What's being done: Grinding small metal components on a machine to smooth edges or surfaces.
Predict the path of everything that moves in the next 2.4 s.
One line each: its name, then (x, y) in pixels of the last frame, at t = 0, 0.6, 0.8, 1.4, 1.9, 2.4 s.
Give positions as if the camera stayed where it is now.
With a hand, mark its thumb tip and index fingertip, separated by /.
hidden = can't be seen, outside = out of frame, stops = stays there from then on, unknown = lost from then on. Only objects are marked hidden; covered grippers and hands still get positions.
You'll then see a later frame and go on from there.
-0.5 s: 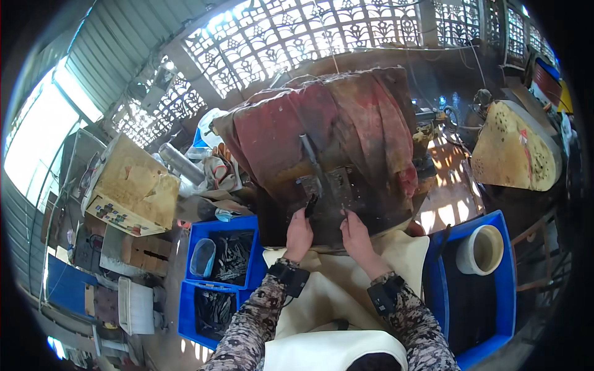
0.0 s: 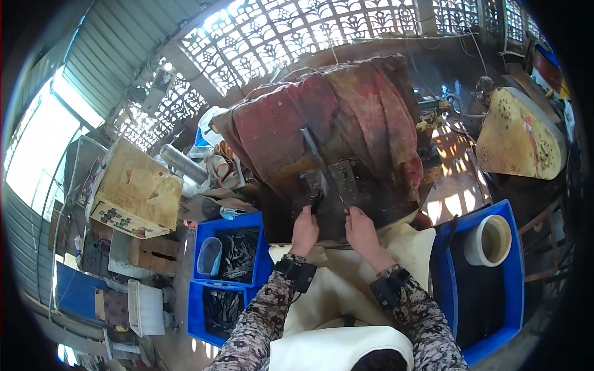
left hand: (312, 217)/(311, 208) (313, 218)/(321, 204) (316, 220)/(323, 215) (316, 223)/(322, 220) stops

